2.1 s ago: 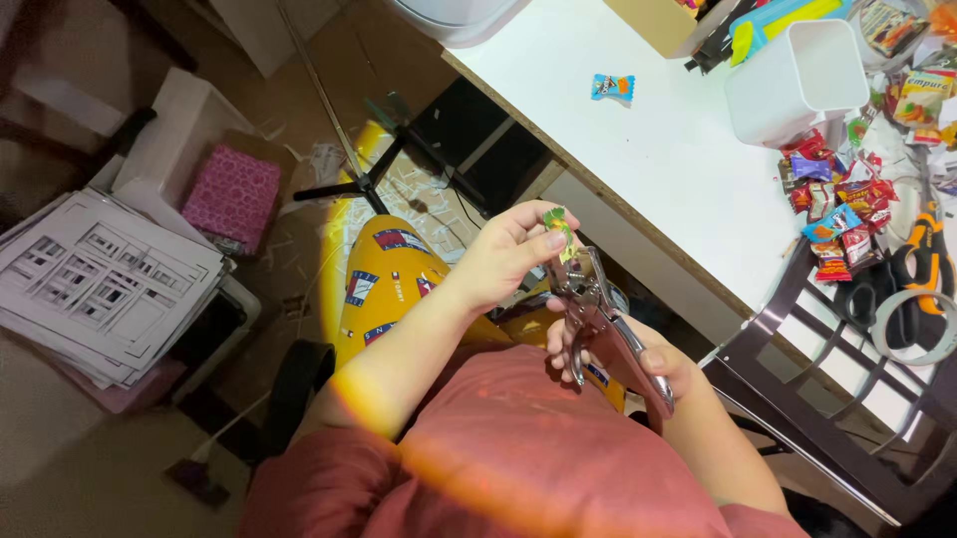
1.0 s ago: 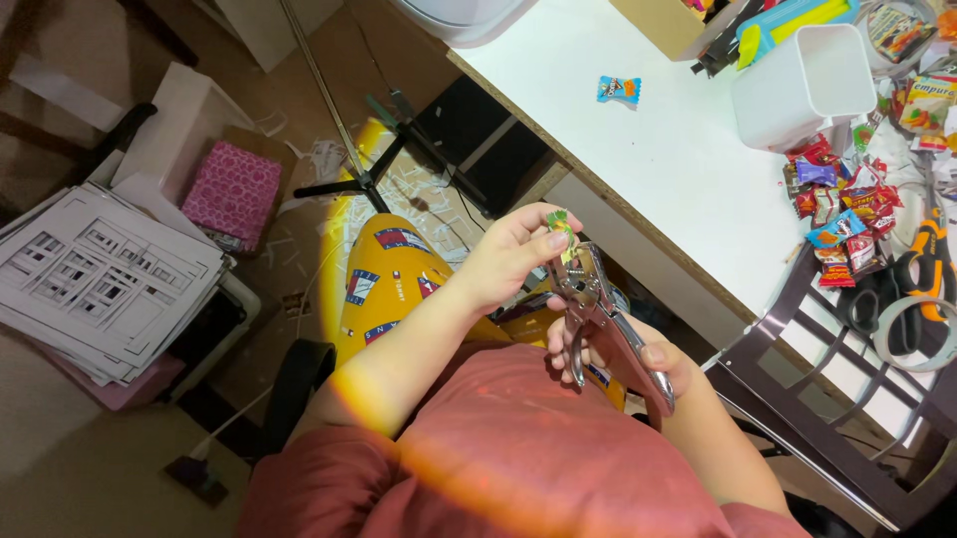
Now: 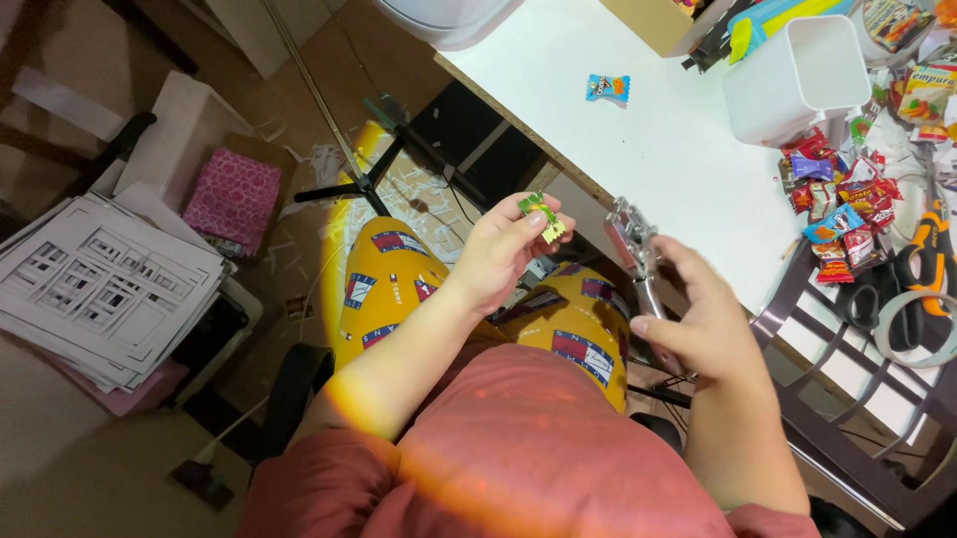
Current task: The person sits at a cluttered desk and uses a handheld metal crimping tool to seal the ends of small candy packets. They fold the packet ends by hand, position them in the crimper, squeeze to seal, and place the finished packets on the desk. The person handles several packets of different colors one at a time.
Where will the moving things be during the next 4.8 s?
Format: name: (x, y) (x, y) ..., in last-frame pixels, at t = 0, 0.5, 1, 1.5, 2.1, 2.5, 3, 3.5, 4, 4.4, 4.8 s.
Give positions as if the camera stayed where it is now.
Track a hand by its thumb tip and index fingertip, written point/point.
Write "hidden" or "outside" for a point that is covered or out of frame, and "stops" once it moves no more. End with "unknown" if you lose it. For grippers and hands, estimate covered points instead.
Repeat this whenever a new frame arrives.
green candy packet: (541, 217) (565, 227) (572, 226) (593, 246) (589, 263) (579, 248) (577, 254) (585, 258) (577, 255) stops
metal crimping pliers: (641, 266) (701, 186) (709, 173) (721, 169) stops
left hand: (541, 216)/(557, 205) (569, 237)/(580, 211) (574, 232)/(587, 214) (601, 254)/(611, 226) (584, 239)/(586, 243) (589, 261)/(579, 218) (584, 263)/(577, 223) (582, 265)/(578, 227) (580, 265)/(574, 228) stops
right hand: (630, 327)/(655, 240) (678, 235)/(729, 177) (686, 219)/(726, 169) (607, 264)/(609, 244) (605, 269)/(603, 276) (581, 272)/(585, 270) (582, 282)/(590, 259) (586, 277)/(602, 251) (592, 270)/(600, 257) (586, 267)/(592, 260) (587, 272)/(591, 276)

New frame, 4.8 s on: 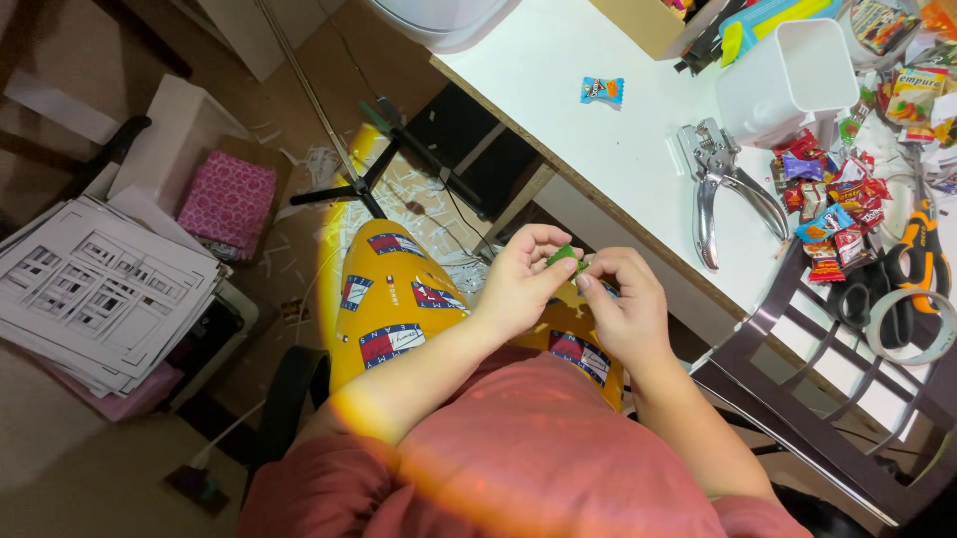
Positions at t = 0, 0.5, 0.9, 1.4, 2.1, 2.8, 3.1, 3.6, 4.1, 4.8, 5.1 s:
green candy packet: (567, 259) (566, 256) (567, 256) (567, 261) (566, 266) (578, 266) (576, 261) (562, 258) (568, 271) (581, 283) (580, 284)
left hand: (573, 262)/(566, 237) (568, 261)/(561, 237) (569, 260)/(563, 236) (567, 258)/(561, 235) (566, 261)/(562, 241) (577, 263)/(571, 246) (575, 259)/(569, 238) (564, 256)/(555, 230) (559, 251)/(551, 236) (562, 264)/(564, 269) (563, 266)/(566, 268)
right hand: (583, 273)/(586, 277) (576, 272)/(585, 267) (575, 267)/(584, 262) (589, 269)/(592, 267) (760, 177)/(757, 177) (815, 94)/(820, 87) (695, 168)/(701, 155) (561, 278)/(573, 249) (551, 277)/(570, 256) (561, 281)/(574, 270) (561, 285)/(574, 265)

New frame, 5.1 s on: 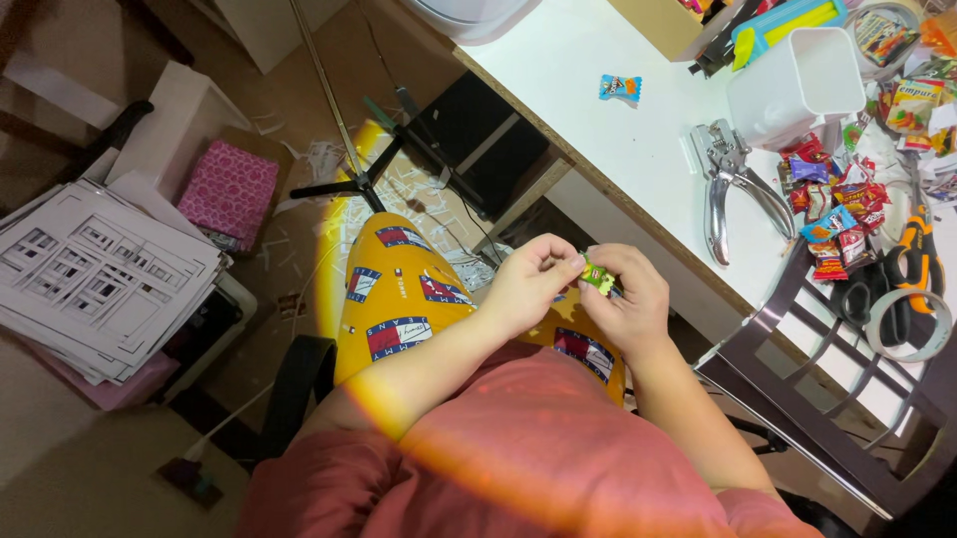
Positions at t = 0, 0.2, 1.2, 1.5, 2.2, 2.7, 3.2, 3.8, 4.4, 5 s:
green candy packet: (595, 276) (599, 266) (593, 286) (588, 287) (579, 287) (572, 285) (577, 286) (578, 284) (569, 287) (602, 275)
left hand: (578, 259)/(581, 261) (582, 260)/(585, 258) (583, 277)/(578, 244) (578, 273)/(579, 265) (570, 264)/(568, 274) (563, 266)/(566, 278) (566, 266)/(566, 281) (569, 267)/(583, 272) (564, 265)/(583, 261) (582, 284)/(604, 283)
right hand: (576, 277)/(589, 258) (607, 274)/(598, 243) (575, 278)/(583, 271) (572, 282)/(579, 274) (572, 286)/(578, 273) (571, 288)/(575, 277) (575, 286)/(576, 274) (576, 280)/(574, 272) (582, 282)/(568, 264) (600, 285)/(598, 264)

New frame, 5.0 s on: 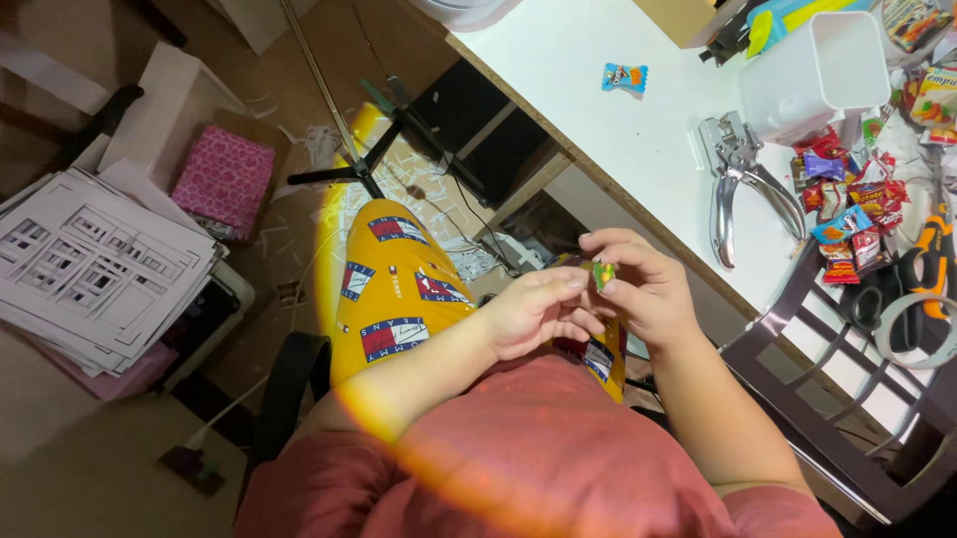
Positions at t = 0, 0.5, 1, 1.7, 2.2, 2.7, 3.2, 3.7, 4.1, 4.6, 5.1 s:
green candy packet: (603, 275) (584, 270) (554, 261) (556, 239) (550, 242) (576, 252) (566, 256) (559, 273) (555, 280) (558, 281) (559, 289)
left hand: (582, 283)/(605, 282) (570, 263)/(578, 259) (560, 248)/(560, 241) (562, 251)/(561, 228) (550, 253)/(547, 222) (574, 266)/(573, 242) (567, 270)/(562, 239) (562, 286)/(561, 259) (562, 287)/(568, 263) (564, 292)/(570, 268) (563, 294)/(576, 271)
right hand: (600, 286)/(598, 264) (582, 292)/(578, 247) (812, 131)/(817, 103) (842, 107)/(817, 106) (832, 100)/(812, 94) (858, 103)/(864, 91) (591, 255)/(604, 250) (577, 272)/(583, 266) (569, 280)/(579, 273) (580, 283)/(583, 277) (574, 290)/(582, 279)

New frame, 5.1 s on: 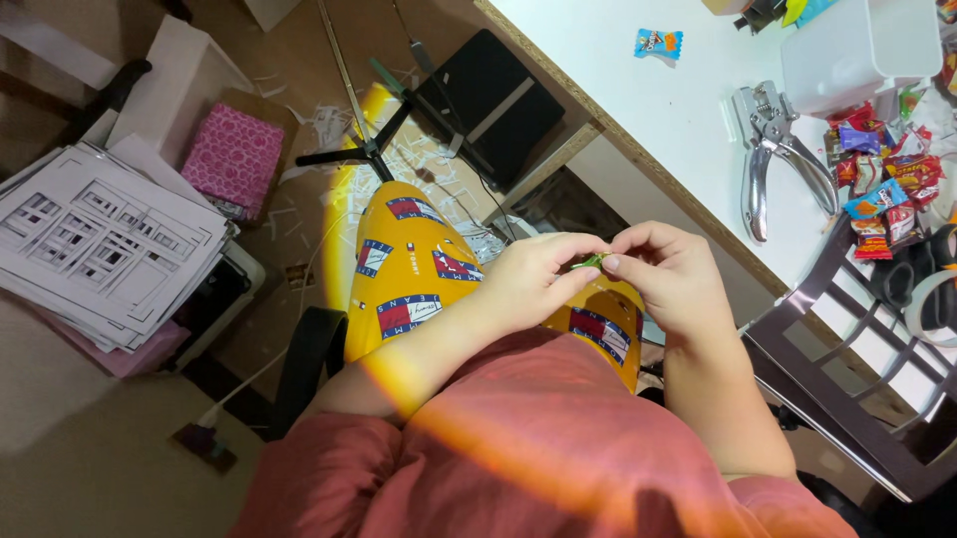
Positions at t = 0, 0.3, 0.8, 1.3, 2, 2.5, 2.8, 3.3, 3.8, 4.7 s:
green candy packet: (588, 262) (590, 254) (590, 254) (591, 263) (583, 254) (590, 251) (600, 255) (605, 255) (569, 229) (568, 195)
metal crimping pliers: (770, 136) (770, 136) (770, 136) (770, 136) (770, 136) (770, 136) (770, 136) (770, 136) (770, 136) (750, 161)
left hand: (593, 265)/(608, 242) (596, 263)/(605, 241) (596, 263)/(602, 239) (596, 267)/(608, 244) (594, 256)/(600, 243) (601, 249)/(605, 242) (605, 253)/(611, 249) (606, 263)/(627, 242) (573, 242)/(584, 214) (572, 204)/(580, 185)
right hand: (602, 263)/(610, 252) (604, 256)/(618, 242) (608, 257)/(611, 252) (608, 257)/(612, 251) (608, 248)/(610, 251) (610, 254)/(614, 249) (614, 251)/(611, 252) (622, 266)/(624, 268) (704, 207)/(746, 167) (730, 233)/(768, 169)

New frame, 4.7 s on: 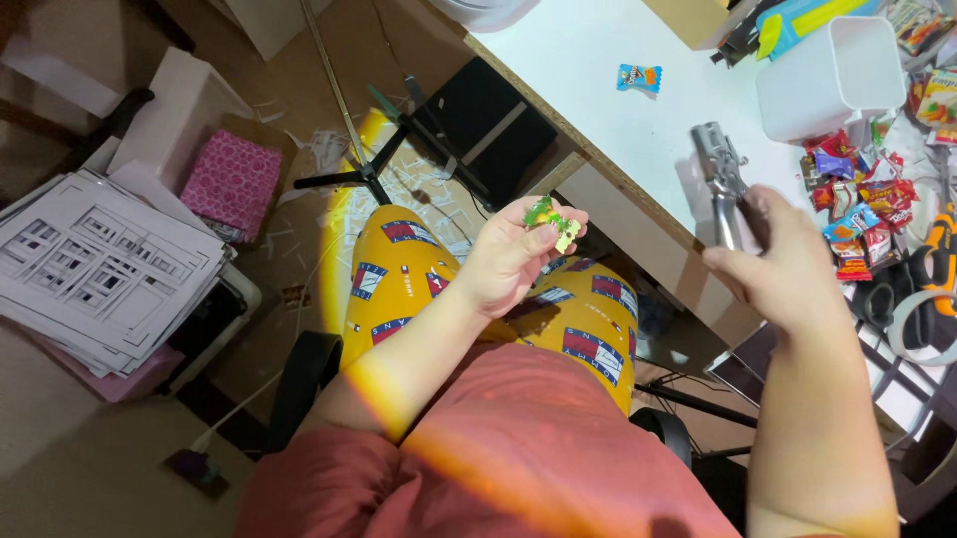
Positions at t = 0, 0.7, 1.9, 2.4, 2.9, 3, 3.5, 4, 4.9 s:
green candy packet: (553, 223) (554, 211) (568, 220) (545, 209) (582, 222) (581, 220) (596, 198) (580, 179) (617, 98)
metal crimping pliers: (727, 188) (601, 297) (618, 299) (579, 288) (587, 283) (586, 282) (602, 271) (608, 276) (723, 152)
left hand: (556, 232)/(564, 213) (556, 215)/(565, 204) (571, 222)/(580, 212) (618, 317)/(619, 250) (613, 315)/(613, 291) (607, 319)/(610, 295) (590, 248)/(601, 227) (575, 195)/(603, 179) (594, 110)/(605, 139)
right hand: (711, 257)/(746, 195) (685, 365)/(569, 300) (709, 370)/(585, 314) (584, 352)/(604, 278) (566, 336)/(557, 292) (556, 335)/(549, 293) (577, 357)/(569, 313) (705, 359)/(560, 288) (688, 200)/(743, 157)

